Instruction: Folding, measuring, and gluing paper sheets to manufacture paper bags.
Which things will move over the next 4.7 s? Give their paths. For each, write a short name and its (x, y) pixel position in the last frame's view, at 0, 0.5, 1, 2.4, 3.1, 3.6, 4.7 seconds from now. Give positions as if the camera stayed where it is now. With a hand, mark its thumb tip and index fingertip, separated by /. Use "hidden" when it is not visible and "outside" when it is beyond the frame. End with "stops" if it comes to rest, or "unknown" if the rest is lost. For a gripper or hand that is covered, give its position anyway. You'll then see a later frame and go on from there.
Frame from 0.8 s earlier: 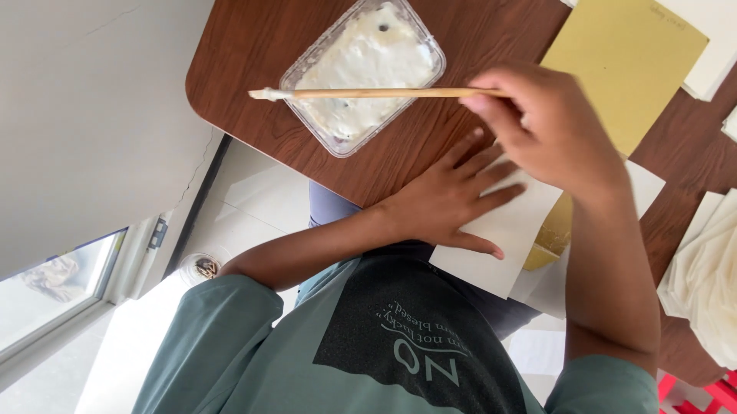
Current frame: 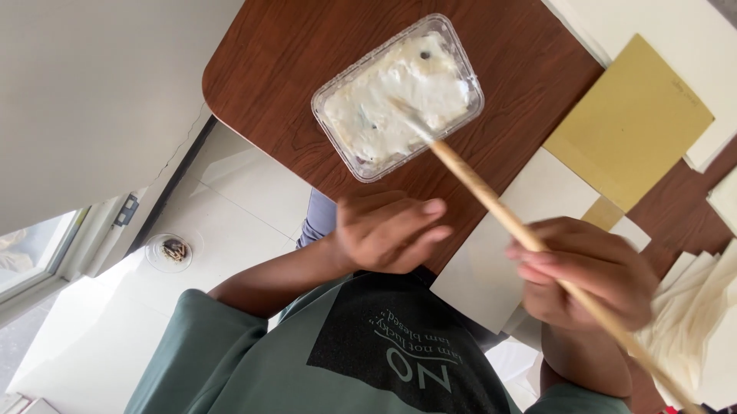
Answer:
long wooden glue brush: (532, 244) (490, 216) (507, 227) hidden outside outside outside
left hand: (445, 224)/(431, 210) (436, 170)/(372, 92) (435, 180)/(370, 102) (453, 228)/(458, 206) (525, 253)/(591, 195) (536, 262)/(602, 185) (521, 271)/(613, 186)
right hand: (527, 262)/(545, 261) (480, 225)/(495, 216) (521, 261)/(547, 249) outside outside outside/(736, 300) (733, 279)/(704, 271)

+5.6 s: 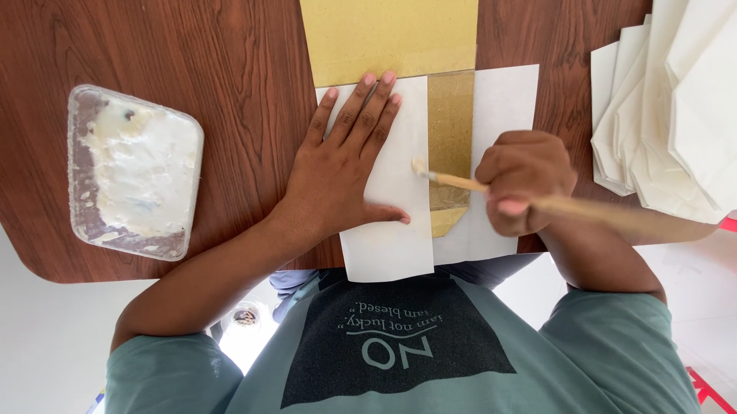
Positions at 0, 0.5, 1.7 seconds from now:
long wooden glue brush: (547, 204) (556, 155) (566, 88)
right hand: (511, 149)/(492, 152) (514, 144)/(507, 127) (529, 100)/(513, 104)

